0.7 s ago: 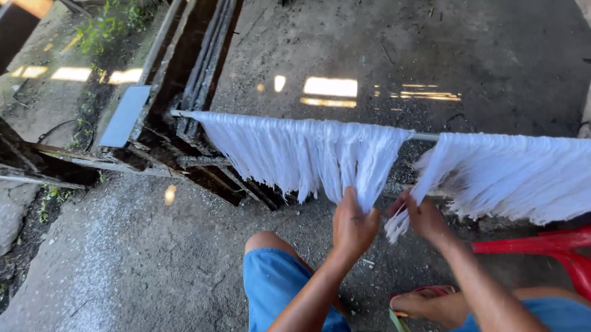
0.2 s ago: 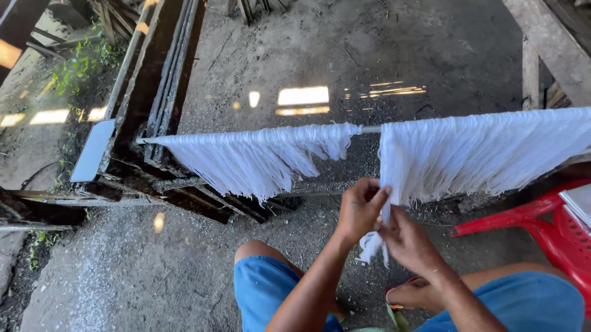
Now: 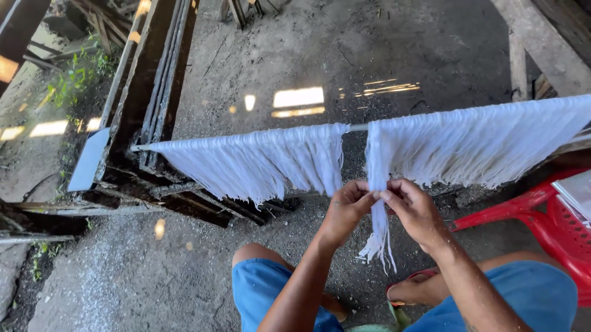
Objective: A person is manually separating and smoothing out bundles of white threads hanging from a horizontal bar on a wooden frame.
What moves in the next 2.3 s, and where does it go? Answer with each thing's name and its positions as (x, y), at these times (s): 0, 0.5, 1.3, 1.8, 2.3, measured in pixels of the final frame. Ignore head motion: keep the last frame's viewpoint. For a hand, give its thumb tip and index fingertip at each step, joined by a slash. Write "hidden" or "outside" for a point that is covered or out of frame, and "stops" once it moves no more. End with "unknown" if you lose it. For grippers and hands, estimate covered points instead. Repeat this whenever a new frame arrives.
bundle of long white threads: (378, 184) (373, 186) (353, 172) (370, 186) (373, 187)
left hand: (379, 193)/(375, 191) (370, 206)/(369, 207) (334, 205)/(334, 208) (379, 206)/(378, 208) (376, 206)/(375, 213)
right hand: (384, 191)/(381, 186) (381, 201)/(380, 201) (423, 186)/(420, 193) (385, 262)/(384, 262) (393, 205)/(391, 206)

